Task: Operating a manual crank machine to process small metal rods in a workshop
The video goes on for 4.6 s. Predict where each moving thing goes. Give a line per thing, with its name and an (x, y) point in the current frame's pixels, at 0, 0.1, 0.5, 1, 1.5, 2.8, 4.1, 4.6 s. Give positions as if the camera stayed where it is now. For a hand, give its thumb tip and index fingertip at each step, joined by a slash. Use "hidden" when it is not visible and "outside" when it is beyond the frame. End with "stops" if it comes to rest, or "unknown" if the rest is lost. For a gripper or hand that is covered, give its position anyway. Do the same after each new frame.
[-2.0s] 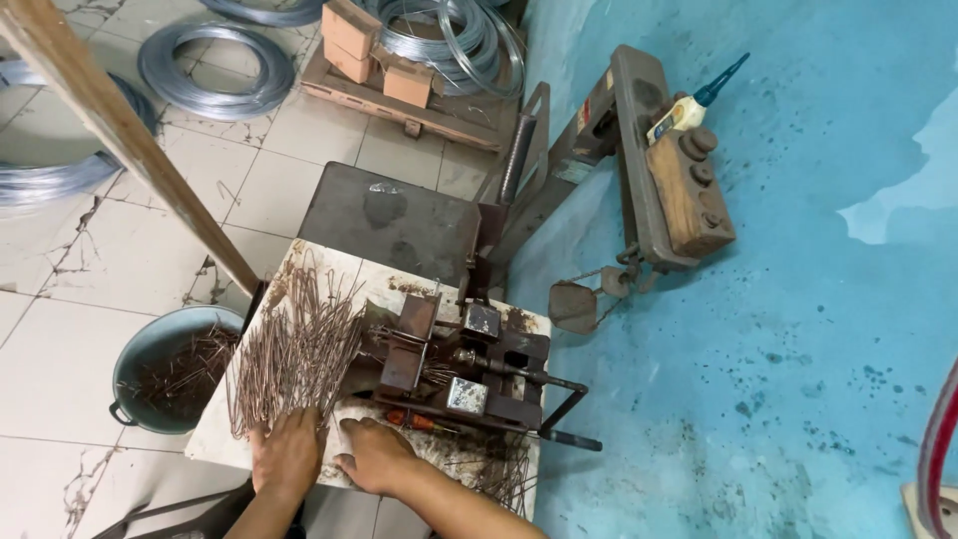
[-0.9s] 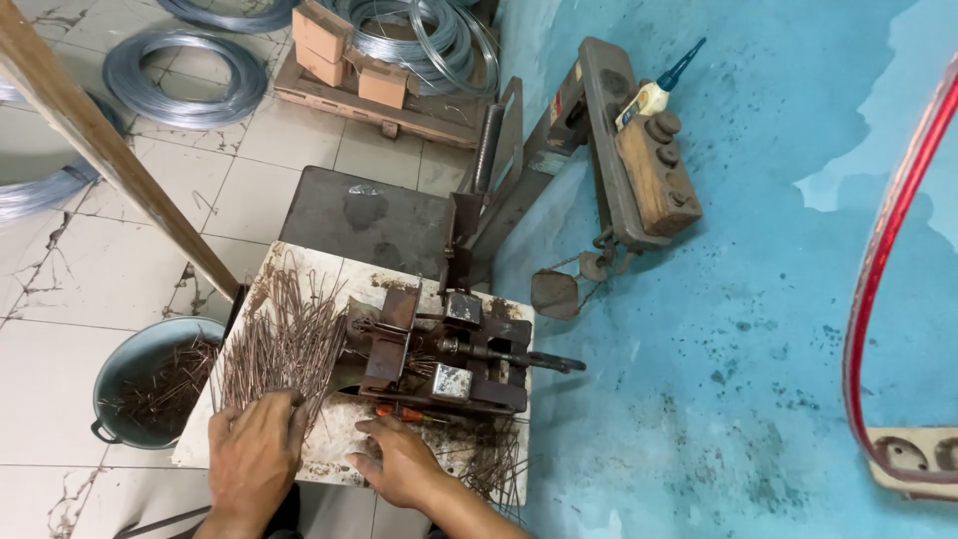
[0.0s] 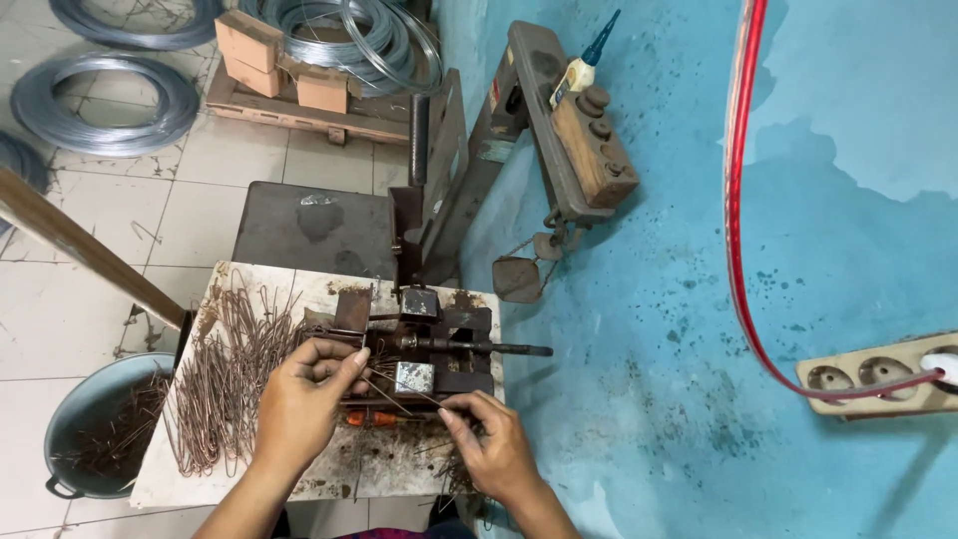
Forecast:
black metal crank handle: (525, 350) (525, 350) (525, 350) (525, 350) (525, 350) (512, 353) (511, 342) (522, 384)
thin bent metal rod: (398, 392) (399, 392) (405, 386) (394, 338) (392, 338) hidden hidden hidden
left hand: (364, 357)/(356, 358) (362, 356)/(360, 356) (364, 372)/(363, 376) (337, 349)/(340, 334) (374, 375)/(371, 345) (361, 361)/(378, 344) (357, 363)/(391, 322) (374, 345)/(383, 300)
right hand: (444, 413)/(442, 408) (446, 407)/(443, 404) (451, 392)/(450, 391) (450, 337)/(451, 337) (419, 336)/(418, 335) (504, 362)/(506, 361) (497, 367)/(489, 336) (491, 423)/(493, 388)

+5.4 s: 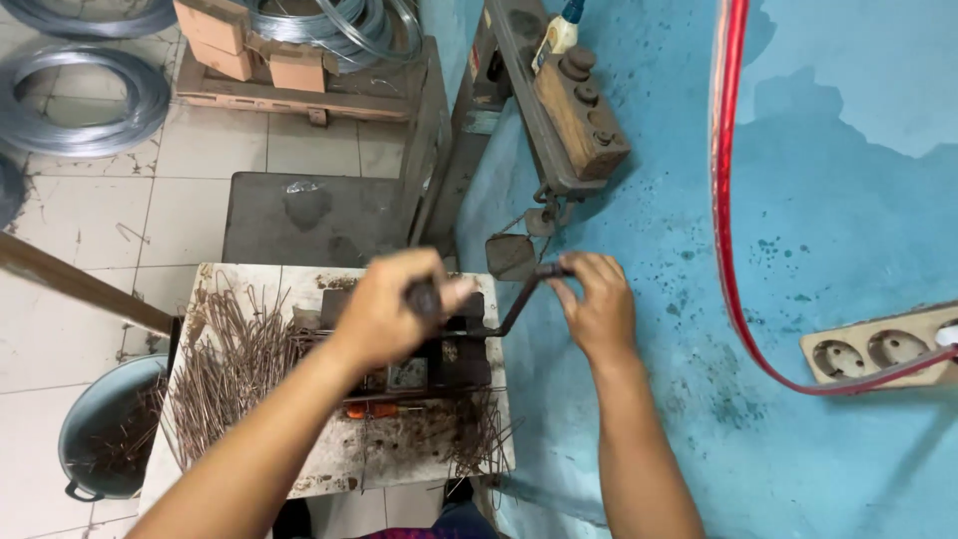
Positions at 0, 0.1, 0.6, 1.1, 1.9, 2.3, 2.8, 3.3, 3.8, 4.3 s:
black metal crank handle: (566, 269) (546, 239) (522, 420) (504, 271) (500, 313) (572, 326) (502, 399) (552, 382) (546, 430) (530, 402)
hinged clamp lever with black grip: (424, 299) (426, 398) (422, 446) (422, 442) (420, 444) (421, 444) (417, 448) (421, 439) (409, 211) (386, 122)
left hand: (469, 289)/(433, 306) (469, 384)/(438, 400) (457, 437)/(434, 446) (456, 432)/(432, 446) (453, 431)/(430, 449) (452, 429)/(429, 447) (449, 434)/(427, 451) (451, 429)/(430, 443) (439, 226)/(392, 224) (371, 253)/(348, 205)
right hand: (547, 281)/(560, 262) (524, 250)/(534, 226) (513, 439)/(515, 432) (491, 282)/(500, 284) (491, 328)/(499, 330) (569, 356)/(571, 344) (499, 424)/(508, 417) (517, 379)/(558, 399) (507, 414)/(527, 406) (494, 388)/(512, 377)

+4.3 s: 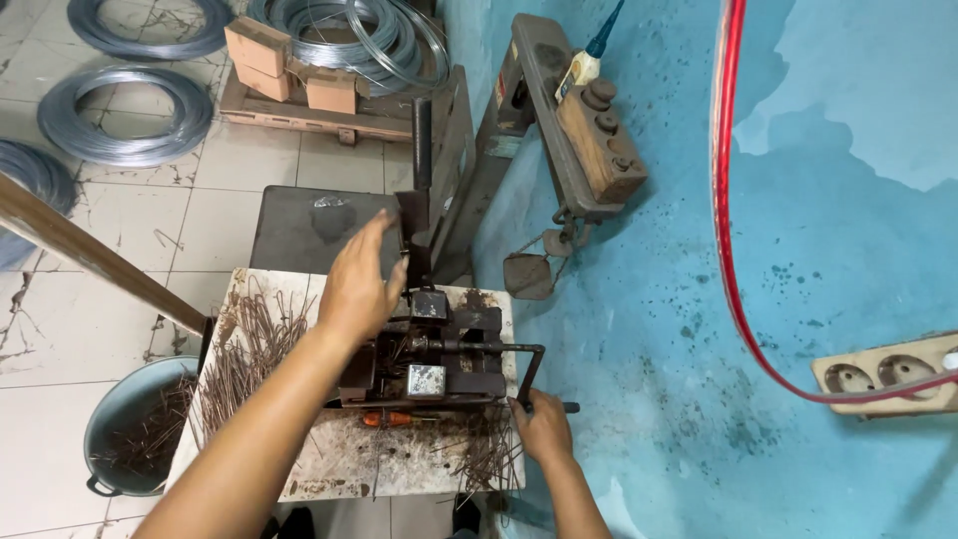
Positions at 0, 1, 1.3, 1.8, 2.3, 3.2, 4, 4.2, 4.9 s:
black metal crank handle: (549, 406) (533, 375) stops
thin bent metal rod: hidden hidden hidden hidden hidden (412, 413) (411, 341) (411, 341) hidden
left hand: (404, 261)/(386, 216) (311, 411)/(299, 390) (296, 454)/(286, 438) (276, 477)/(287, 442) (290, 453)/(279, 456) (364, 397)/(364, 408) (391, 371)/(388, 340) (398, 377)/(394, 340) (371, 361)/(388, 349)
right hand: (511, 400)/(528, 390) (400, 452)/(405, 436) (327, 469)/(332, 455) (320, 469)/(328, 463) (321, 463)/(325, 444) (461, 427)/(461, 425) (438, 339)/(437, 339) (436, 341)/(435, 341) (445, 396)/(443, 390)

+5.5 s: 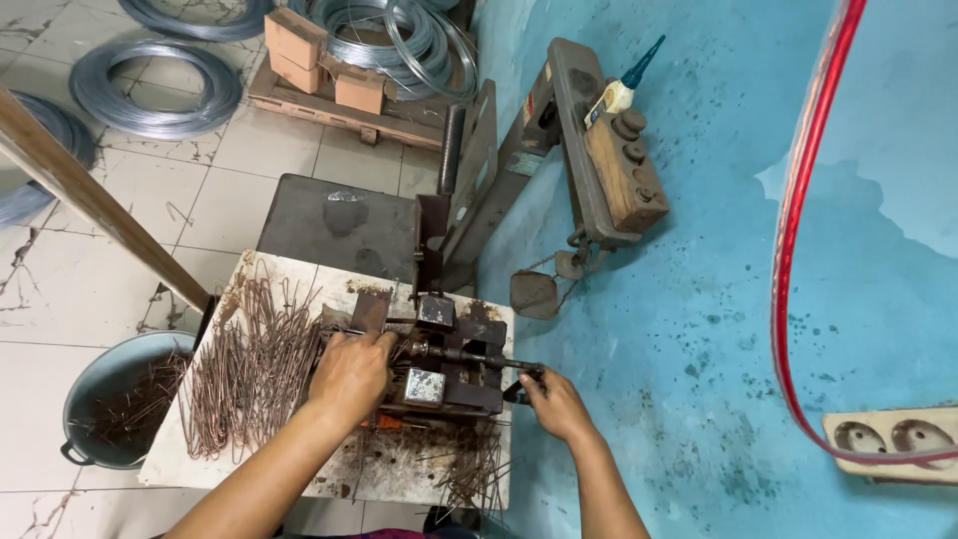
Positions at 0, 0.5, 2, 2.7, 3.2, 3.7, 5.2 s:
black metal crank handle: (533, 380) (522, 368) (533, 356) (528, 382) (531, 414) (597, 425) (520, 444)
hinged clamp lever with black grip: (451, 150) (451, 150) (451, 150) (451, 150) (457, 150) (451, 384) (428, 455)
left hand: (360, 360)/(391, 334) (370, 363)/(385, 344) (377, 375)/(403, 321) (376, 374)/(401, 315) (460, 160)/(417, 121) (498, 376)/(455, 385) (464, 452)/(432, 462)
right hand: (522, 373)/(520, 381) (513, 374)/(507, 359) (511, 388)/(515, 340) (497, 417)/(502, 372) (499, 443)/(500, 398) (571, 448)/(568, 415) (507, 473)/(511, 461)

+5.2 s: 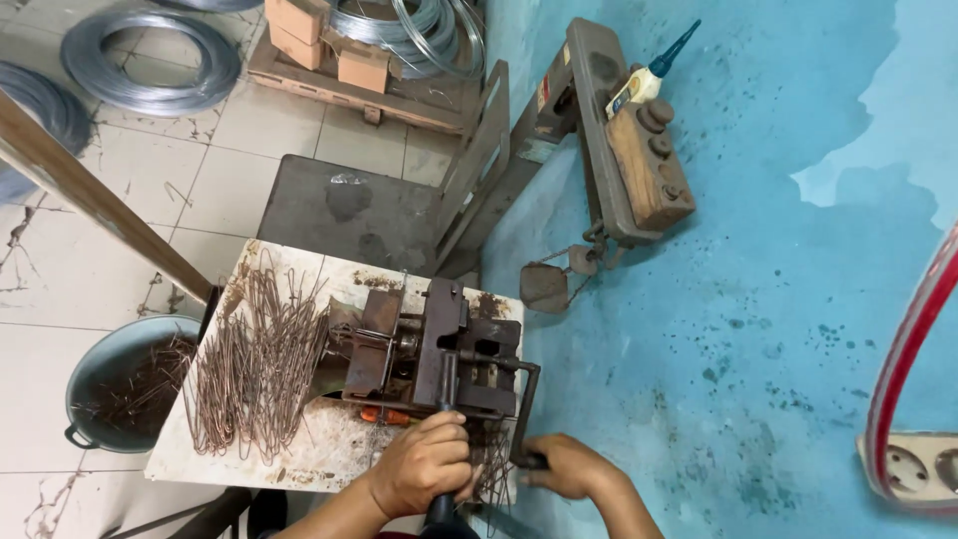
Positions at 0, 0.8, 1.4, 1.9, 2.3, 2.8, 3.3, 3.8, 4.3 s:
black metal crank handle: (542, 461) (551, 467) (531, 372) (599, 447) (588, 479) (565, 461) (558, 454) (573, 476) (578, 480)
hinged clamp lever with black grip: (445, 469) (441, 463) (440, 462) (447, 469) (491, 338) (471, 160) (475, 144) stops
left hand: (484, 470)/(450, 478) (481, 463)/(448, 478) (482, 464)/(451, 478) (483, 472)/(458, 476) (531, 313)/(496, 333) (458, 240)/(449, 194) (383, 350)/(403, 345) (399, 355)/(404, 358) (401, 372)/(396, 383)
right hand: (520, 479)/(523, 466) (530, 496)/(536, 483) (523, 388)/(514, 388) (547, 434)/(597, 465) (543, 464)/(548, 484) (517, 438)/(530, 440) (516, 432)/(521, 427) (528, 452)/(539, 469) (528, 450)/(530, 453)

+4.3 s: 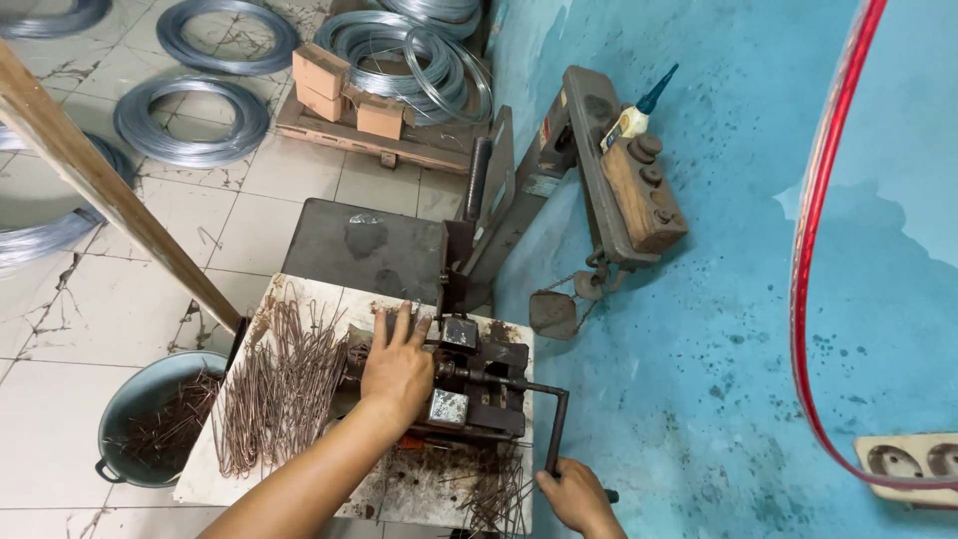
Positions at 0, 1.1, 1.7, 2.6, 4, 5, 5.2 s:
black metal crank handle: (582, 487) (559, 440) stops
thin bent metal rod: hidden hidden hidden (438, 453) (441, 364) (431, 372) hidden
left hand: (413, 385)/(408, 396) (268, 481)/(291, 422) (258, 434)/(299, 394) (427, 455)/(425, 443) (381, 360)/(390, 345) (430, 374)/(422, 369) (400, 381)/(406, 374)
right hand: (538, 468)/(541, 473) (412, 486)/(423, 466) (406, 499)/(420, 488) (457, 468)/(431, 464) (494, 374)/(493, 370) (433, 392)/(431, 392) (403, 437)/(408, 418)

